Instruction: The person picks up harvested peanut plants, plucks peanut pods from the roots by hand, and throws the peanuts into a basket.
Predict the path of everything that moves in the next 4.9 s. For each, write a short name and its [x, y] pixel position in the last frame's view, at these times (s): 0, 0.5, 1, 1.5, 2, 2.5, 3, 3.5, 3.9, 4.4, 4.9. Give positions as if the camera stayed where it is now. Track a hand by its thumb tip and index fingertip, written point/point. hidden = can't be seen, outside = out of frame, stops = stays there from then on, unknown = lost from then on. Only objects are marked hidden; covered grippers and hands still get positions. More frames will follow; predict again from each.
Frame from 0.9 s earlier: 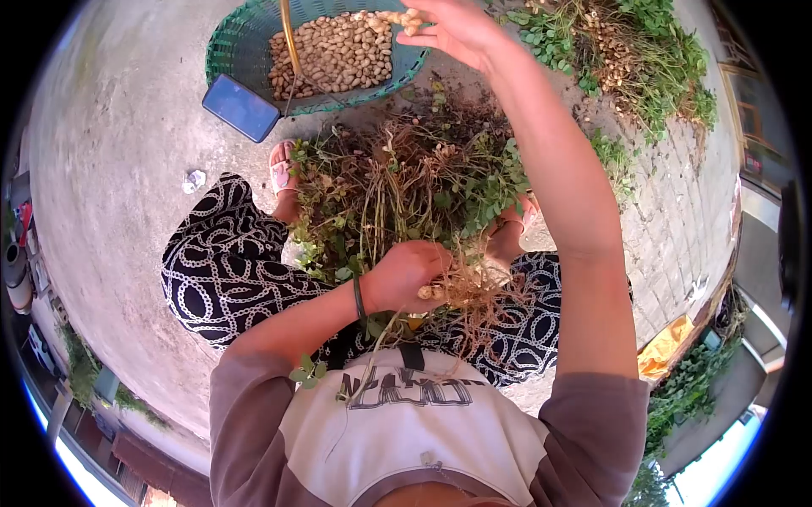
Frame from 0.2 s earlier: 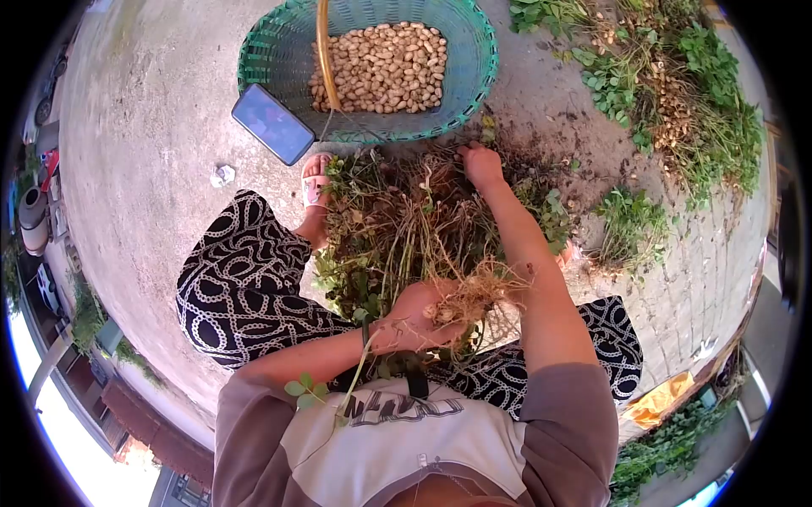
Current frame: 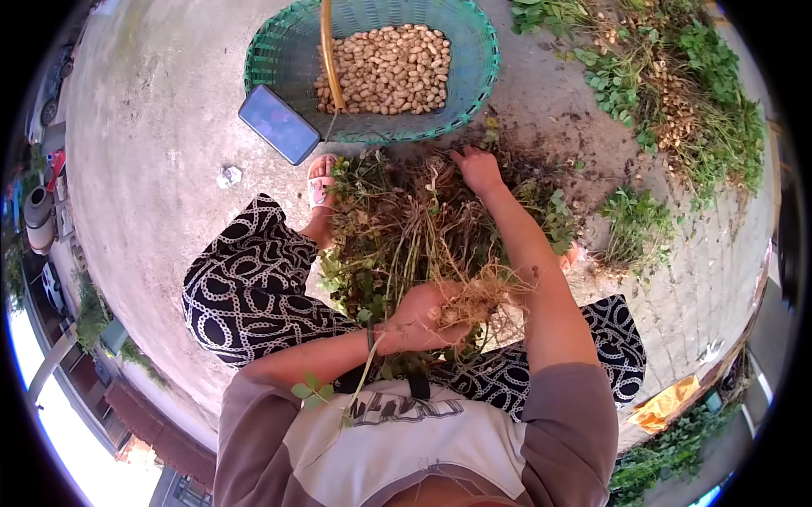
uprooted peanut plant: [459, 308] [464, 320] [475, 373] [467, 375] [464, 373] [456, 323] [462, 320] [460, 311] [455, 296] [461, 300] [457, 278]
left hand: [461, 325]/[479, 291] [464, 335]/[469, 300] [459, 352]/[466, 344] [456, 350]/[471, 335] [455, 347]/[470, 329] [461, 344]/[476, 316] [462, 340]/[476, 312] [465, 329]/[478, 309] [471, 319]/[477, 299] [466, 311]/[461, 298] [473, 302]/[464, 290]
right hand: [465, 164]/[459, 156] [492, 165]/[497, 177] [501, 364]/[504, 351] [498, 369]/[496, 355] [489, 368]/[494, 360] [488, 339]/[491, 321] [490, 339]/[494, 320] [486, 345]/[487, 329] [505, 330]/[514, 319] [463, 342]/[470, 323] [491, 326]/[477, 318]

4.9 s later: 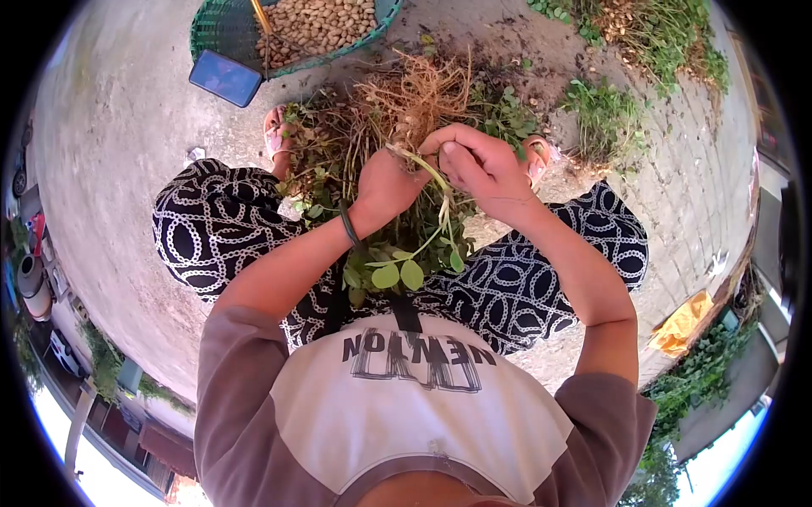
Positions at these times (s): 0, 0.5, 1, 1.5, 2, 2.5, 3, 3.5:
uprooted peanut plant: [411, 146] [405, 130] [408, 125] hidden hidden hidden hidden hidden
pile of stripped peanut plants: [374, 139] [374, 139] [374, 139] [374, 139] [400, 141] [396, 137] [416, 135] [456, 143]
left hand: [433, 166]/[422, 159] [437, 160]/[412, 145] [416, 160]/[421, 143] [390, 138]/[353, 101] [365, 162]/[360, 160] [452, 154]/[420, 127] [407, 167]/[395, 148] [439, 212]/[413, 214]
right hand: [446, 153]/[429, 150] [448, 124]/[447, 138] outside [447, 160]/[481, 112] [454, 144]/[483, 152] unknown

